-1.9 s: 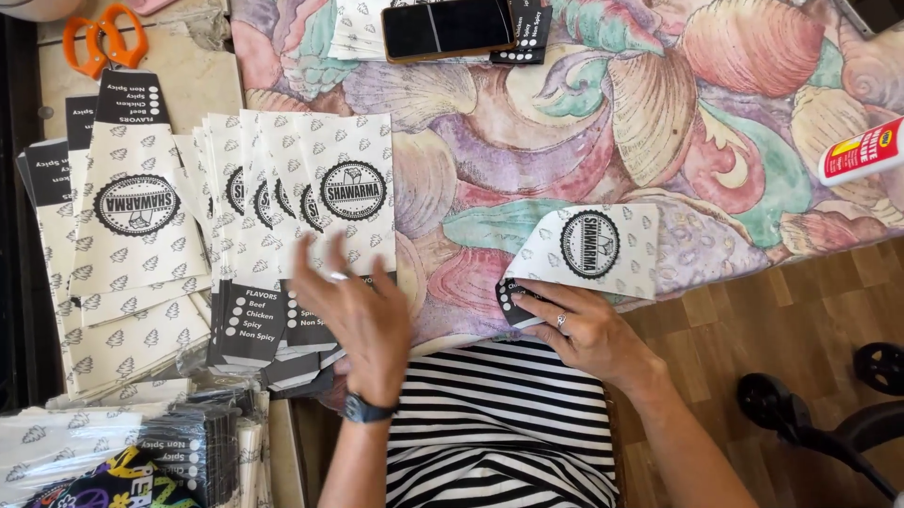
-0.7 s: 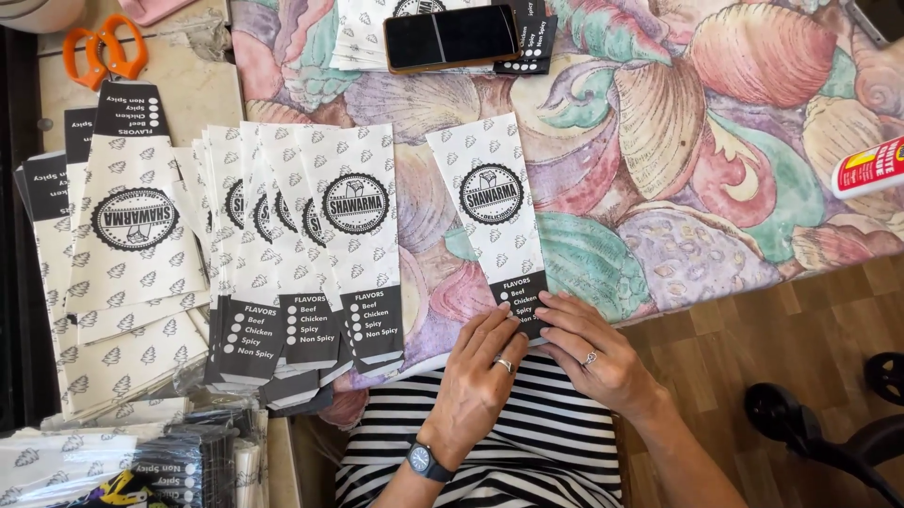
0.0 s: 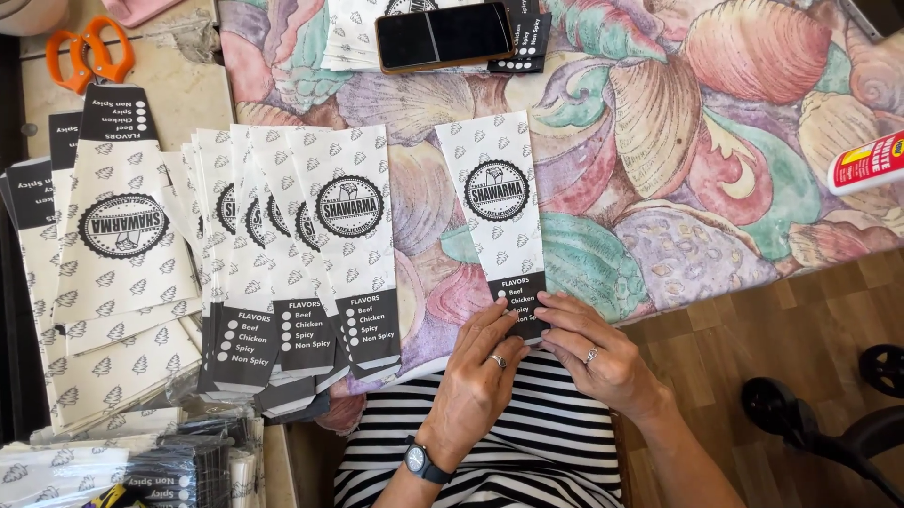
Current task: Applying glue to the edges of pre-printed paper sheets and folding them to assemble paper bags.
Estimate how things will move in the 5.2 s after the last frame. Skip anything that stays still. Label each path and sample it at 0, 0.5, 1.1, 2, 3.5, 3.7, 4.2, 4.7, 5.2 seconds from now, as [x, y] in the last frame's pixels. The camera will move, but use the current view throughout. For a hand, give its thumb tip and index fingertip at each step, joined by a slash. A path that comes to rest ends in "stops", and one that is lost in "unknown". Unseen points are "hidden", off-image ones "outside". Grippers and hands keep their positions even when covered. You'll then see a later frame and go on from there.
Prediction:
white and black shawarma paper bag: [501, 223] [501, 221] [498, 221] [626, 178] [803, 134] [801, 134] [721, 158] [679, 181] [679, 181]
white and black shawarma paper bag: [353, 238] [353, 238] [353, 238] [503, 211] [517, 214] stops
left hand: [527, 346]/[522, 341] [525, 334]/[523, 331] [487, 328]/[493, 311] [562, 303]/[531, 259] [535, 345]/[529, 326] [535, 345]/[529, 325] [533, 345]/[529, 324] [534, 345]/[528, 325] [541, 343]/[536, 322]
right hand: [544, 345]/[539, 333] [539, 333]/[540, 328] [528, 337]/[520, 312] [588, 308]/[591, 282] [773, 231]/[787, 203] [794, 249]/[797, 224] [714, 273]/[709, 269] [695, 292]/[688, 289] [691, 285]/[687, 271]

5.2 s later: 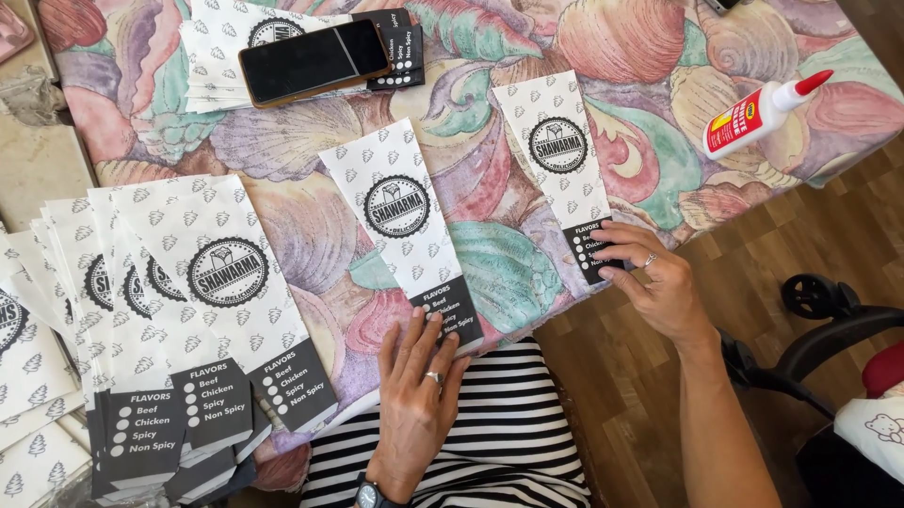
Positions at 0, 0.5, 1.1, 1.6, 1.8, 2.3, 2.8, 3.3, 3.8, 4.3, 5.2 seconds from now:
white and black shawarma paper bag: [566, 175] [590, 158] [745, 110] [575, 140] [472, 211] [454, 227] [461, 217] [461, 216] [461, 216] [461, 216] [546, 185]
white and black shawarma paper bag: [410, 237] [438, 227] [438, 226] [438, 227] [434, 233] [405, 243] [386, 244] [397, 245] [398, 248] [399, 245] [499, 205]
left hand: [467, 358]/[458, 338] [488, 349]/[478, 331] [487, 349]/[480, 332] [489, 350]/[479, 331] [488, 348]/[477, 331] [460, 354]/[446, 338] [448, 364]/[429, 348] [454, 366]/[443, 358] [440, 354]/[438, 349] [437, 355]/[436, 332] [538, 312]/[538, 280]
right hand: [600, 271]/[594, 258] [505, 340]/[503, 322] [709, 194]/[753, 175] [584, 236]/[565, 220] [499, 293]/[503, 263] [534, 308]/[509, 287] [504, 336]/[496, 292] [464, 358]/[457, 350] [462, 344]/[458, 344] [478, 334]/[457, 330] [588, 286]/[578, 266]

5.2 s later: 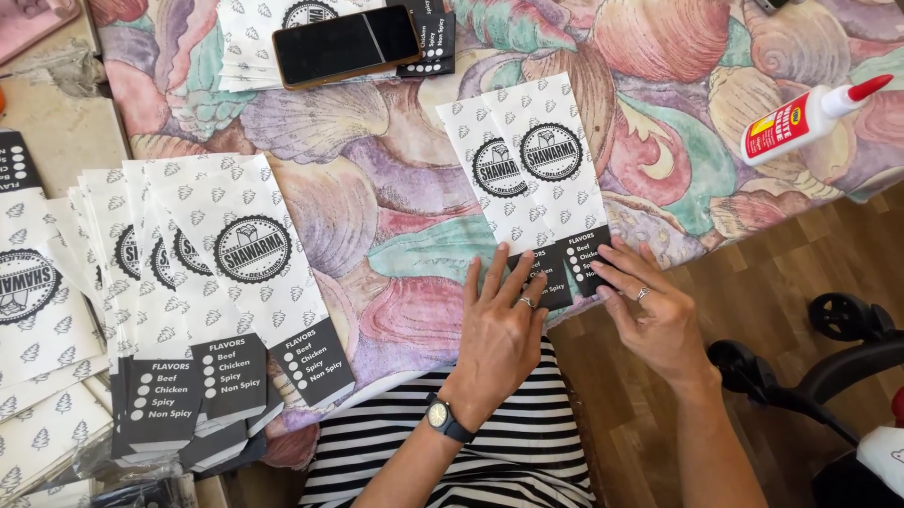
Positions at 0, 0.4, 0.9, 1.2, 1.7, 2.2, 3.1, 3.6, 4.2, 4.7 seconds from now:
white and black shawarma paper bag: [270, 279] [270, 279] [394, 242] [393, 244] [391, 242] [390, 243] [451, 223] [448, 223] [441, 222] [441, 222]
white and black shawarma paper bag: hidden hidden [218, 275] [218, 275] [218, 275] [218, 275] [218, 275] [218, 275] [383, 245] [396, 235]
left hand: [542, 311]/[544, 279] [379, 344]/[398, 288] [439, 327]/[427, 286] [421, 379]/[413, 356] [437, 369]/[431, 355] [432, 350]/[426, 341] [479, 335]/[485, 303] [463, 338]/[472, 306] [402, 336]/[383, 284] [435, 306]/[409, 276]
right hand: [595, 288]/[586, 267] [569, 303]/[571, 271] [467, 347]/[455, 323] [437, 382]/[430, 355] [449, 362]/[440, 352] [444, 349]/[441, 344] [540, 312]/[534, 285] [509, 323]/[499, 296] [498, 325]/[486, 297] [495, 324]/[480, 299]

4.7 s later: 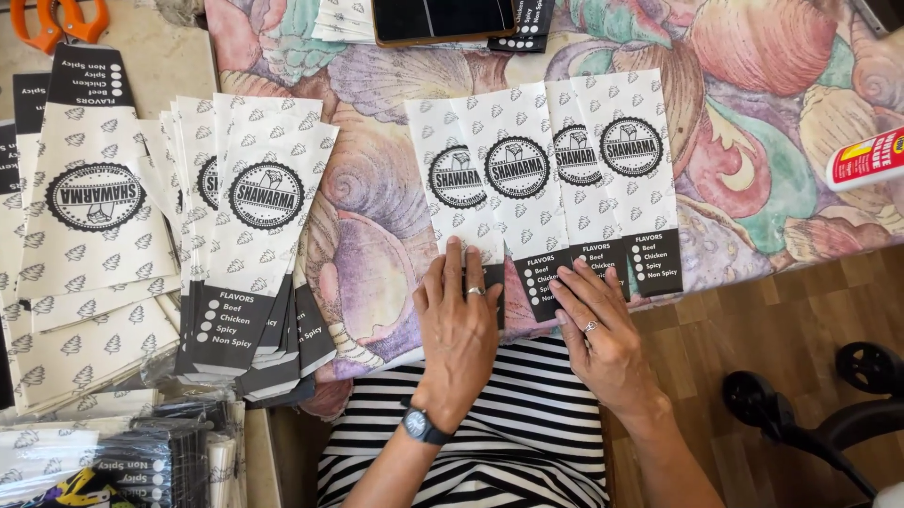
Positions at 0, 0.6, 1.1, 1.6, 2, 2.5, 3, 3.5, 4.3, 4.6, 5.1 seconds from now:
white and black shawarma paper bag: [258, 229] [258, 229] [258, 229] [258, 229] [258, 229] [258, 229] [397, 234] [411, 226] stops
left hand: [497, 287]/[474, 253] [519, 317]/[494, 281] [497, 341]/[493, 331] [494, 339]/[489, 338] [490, 330]/[488, 330] [401, 311]/[401, 292] [445, 313]/[409, 277] [463, 290]/[434, 252] [448, 351]/[445, 341] [444, 343]/[444, 343] [393, 335]/[405, 316]
right hand: [557, 313]/[548, 286] [549, 320]/[543, 297] [506, 343]/[506, 325] [509, 342]/[507, 331] [507, 331]/[509, 326] [519, 323]/[506, 322] [519, 321]/[503, 317] [525, 323]/[501, 308] [459, 348]/[458, 333] [459, 342]/[459, 337] [465, 339]/[460, 340]

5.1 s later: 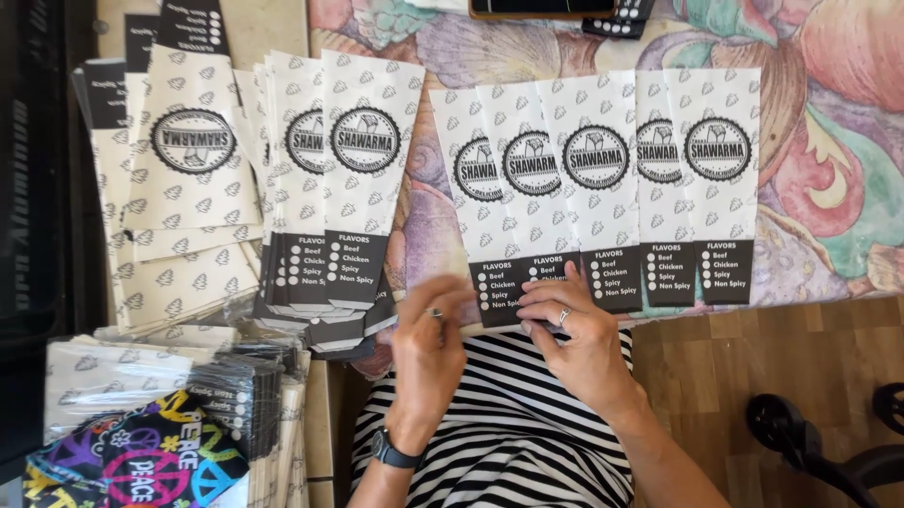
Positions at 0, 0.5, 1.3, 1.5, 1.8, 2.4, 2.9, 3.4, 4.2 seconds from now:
white and black shawarma paper bag: [362, 175] [433, 197] [439, 200] stops
white and black shawarma paper bag: hidden [321, 170] [321, 170] [321, 170] [321, 170] [321, 170] [321, 170] [287, 177] [385, 205]
left hand: [453, 305]/[470, 289] [431, 318]/[453, 265] [454, 333]/[453, 314] [455, 331]/[451, 316] [450, 321]/[450, 315] [445, 317]/[446, 315] [401, 281]/[378, 259] [330, 260]/[304, 233] [391, 308]/[407, 272]
right hand: [522, 319]/[519, 318] [527, 317]/[515, 306] [472, 337]/[474, 317] [469, 327]/[468, 316] [464, 320]/[466, 317] [468, 315]/[472, 316] [470, 318]/[468, 313] [468, 321]/[468, 315] [477, 322]/[457, 307]

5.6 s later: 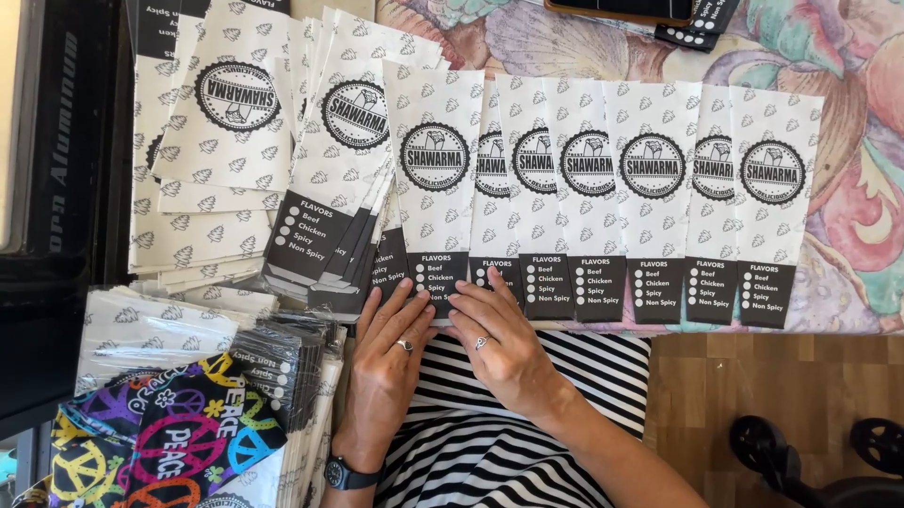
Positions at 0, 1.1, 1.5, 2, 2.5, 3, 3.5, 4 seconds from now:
left hand: [433, 330]/[434, 309] [424, 315]/[426, 316] [429, 311]/[425, 303] [417, 312]/[434, 301] [550, 337]/[562, 297] [550, 332]/[567, 295] [558, 333]/[573, 301] [615, 332]/[636, 318]
right hand: [443, 328]/[449, 313] [443, 314]/[448, 312] [448, 308]/[452, 310] [471, 314]/[458, 307] [585, 326]/[595, 294] [586, 324]/[597, 290] [728, 308]/[744, 291] outside

